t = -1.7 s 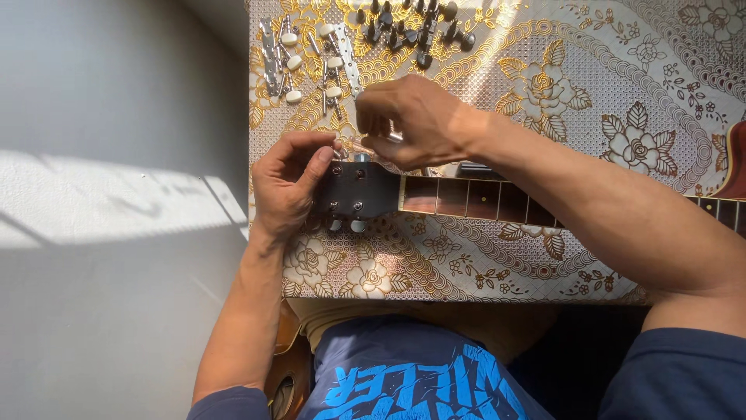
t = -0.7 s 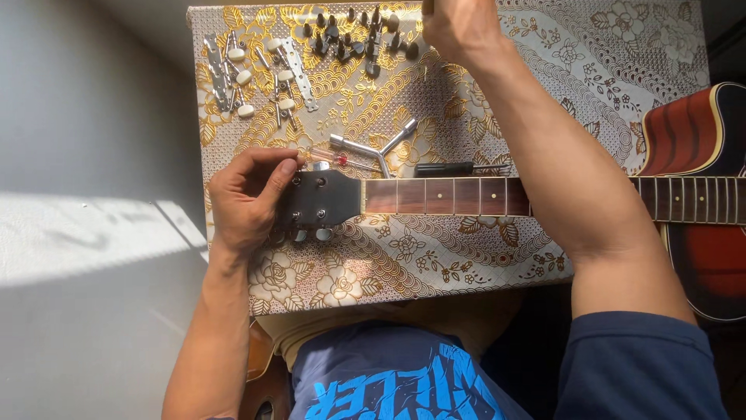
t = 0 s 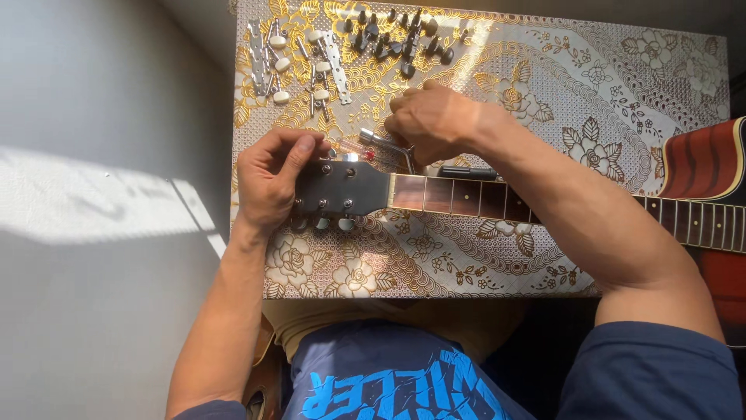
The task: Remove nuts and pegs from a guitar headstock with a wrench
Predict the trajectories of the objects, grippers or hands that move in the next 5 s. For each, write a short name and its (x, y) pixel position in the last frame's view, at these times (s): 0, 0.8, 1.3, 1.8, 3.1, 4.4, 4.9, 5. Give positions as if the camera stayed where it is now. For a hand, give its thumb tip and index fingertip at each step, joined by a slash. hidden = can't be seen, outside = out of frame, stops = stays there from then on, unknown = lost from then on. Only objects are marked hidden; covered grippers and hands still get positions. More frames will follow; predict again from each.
silver Y-shaped socket wrench: (407, 150) (330, 127) (295, 159) (294, 157) (285, 156) (304, 159) (293, 166) (295, 166)
left hand: (311, 142)/(319, 139) (271, 131)/(302, 114) (298, 152)/(307, 139) (321, 170)/(317, 174) (321, 170)/(327, 160) (327, 167)/(325, 166) (323, 172)/(315, 180) (324, 172)/(315, 183)
right hand: (423, 161)/(416, 145) (334, 135)/(334, 133) (303, 168)/(302, 163) (301, 164)/(306, 161) (298, 156)/(295, 162) (303, 162)/(321, 160) (289, 176)/(289, 172) (294, 176)/(296, 174)

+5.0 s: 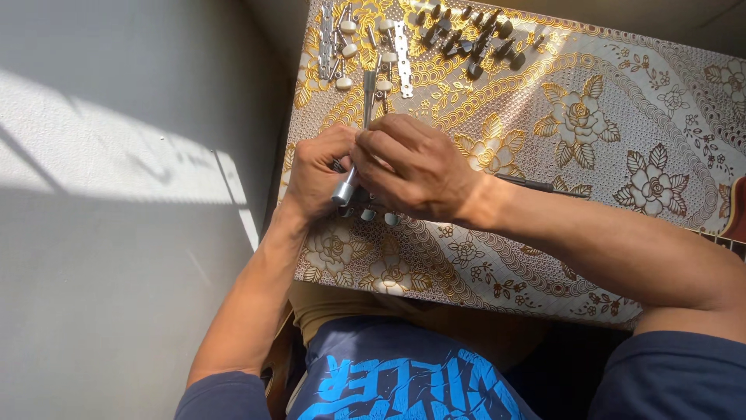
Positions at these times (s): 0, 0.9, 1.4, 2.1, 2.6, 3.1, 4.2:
left hand: (381, 162)/(370, 172) (386, 163)/(380, 150) (388, 160)/(375, 162) (376, 156)/(380, 156) (387, 159)/(367, 161) (385, 155)/(376, 164) (384, 154)/(375, 164)
right hand: (357, 162)/(360, 161) (368, 125)/(355, 94) (365, 158)/(377, 145) (365, 150)/(379, 153) (356, 153)/(359, 141) (355, 158)/(364, 151) (362, 152)/(369, 148)

